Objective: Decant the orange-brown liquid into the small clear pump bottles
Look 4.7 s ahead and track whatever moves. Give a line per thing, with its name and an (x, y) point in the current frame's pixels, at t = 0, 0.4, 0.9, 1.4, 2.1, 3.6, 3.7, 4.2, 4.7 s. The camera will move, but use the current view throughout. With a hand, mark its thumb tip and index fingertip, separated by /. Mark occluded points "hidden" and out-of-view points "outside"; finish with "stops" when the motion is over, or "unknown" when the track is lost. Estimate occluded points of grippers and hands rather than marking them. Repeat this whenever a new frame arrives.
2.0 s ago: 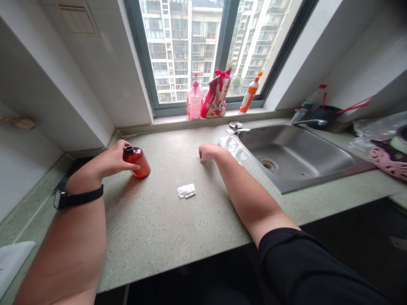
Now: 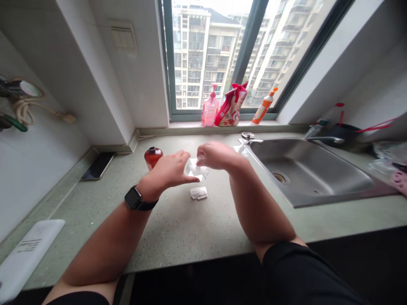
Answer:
clear square bottle: (198, 172) (191, 175) (189, 176) (190, 177) (188, 176) (189, 176) (188, 177) hidden hidden
white pump head with tube: (200, 158) (191, 163) (188, 164) (189, 163) (189, 165) (190, 163) (189, 163) (189, 160) (193, 156)
left hand: (199, 181)/(190, 163) (190, 181)/(183, 172) stops
right hand: (199, 165)/(200, 162) (188, 170)/(190, 167) (184, 172)/(188, 170) (183, 171)/(187, 161) (192, 172)/(191, 158) (185, 172)/(187, 166) (187, 172)/(185, 165) (188, 166)/(187, 164) (190, 161)/(192, 160)

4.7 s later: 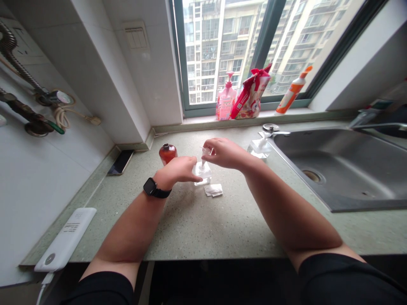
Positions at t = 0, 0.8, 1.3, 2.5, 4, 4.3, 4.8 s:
white pump head with tube: (207, 152) (216, 146) (218, 145) (237, 147) (247, 163) stops
right hand: (203, 158)/(206, 156) (212, 150)/(218, 148) (214, 150)/(219, 147) (239, 154)/(236, 150) (243, 170)/(248, 164) stops

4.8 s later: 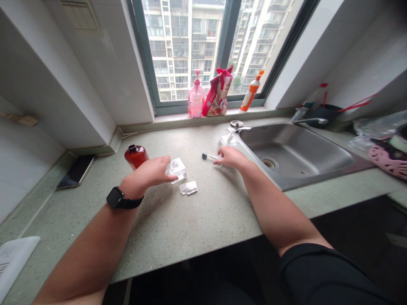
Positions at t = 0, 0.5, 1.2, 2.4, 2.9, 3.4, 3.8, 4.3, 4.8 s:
orange-brown bottle: (137, 158) (137, 158) (137, 158) (155, 162) (164, 155) (161, 158) (163, 159) (166, 160) (167, 161)
clear square bottle: (177, 170) (179, 169) (183, 171) (188, 157) (190, 135) (190, 138) (189, 143) stops
left hand: (177, 179)/(169, 172) (178, 178)/(175, 166) (135, 149)/(115, 137) (161, 169)/(150, 154) (171, 161)/(158, 146) (168, 165)/(156, 148) (171, 167)/(158, 152) (173, 169)/(161, 153) (175, 170)/(162, 154)
right hand: (213, 164)/(218, 157) (186, 178)/(184, 154) (186, 177)/(184, 164) (188, 166)/(190, 153) (189, 144)/(194, 127) (192, 147)/(193, 130) (193, 152)/(190, 135) (193, 154)/(187, 137) (194, 152)/(185, 135)

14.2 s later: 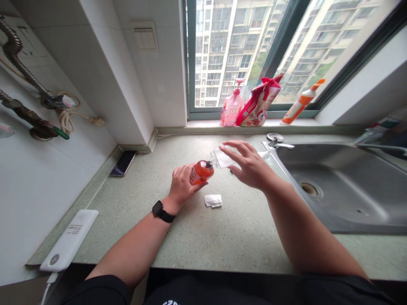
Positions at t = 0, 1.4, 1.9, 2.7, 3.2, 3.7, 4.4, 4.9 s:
right hand: (231, 164)/(218, 147) (228, 162)/(213, 146) (227, 162)/(212, 147) (225, 162)/(209, 146) (225, 161)/(208, 146) (225, 161)/(207, 147) stops

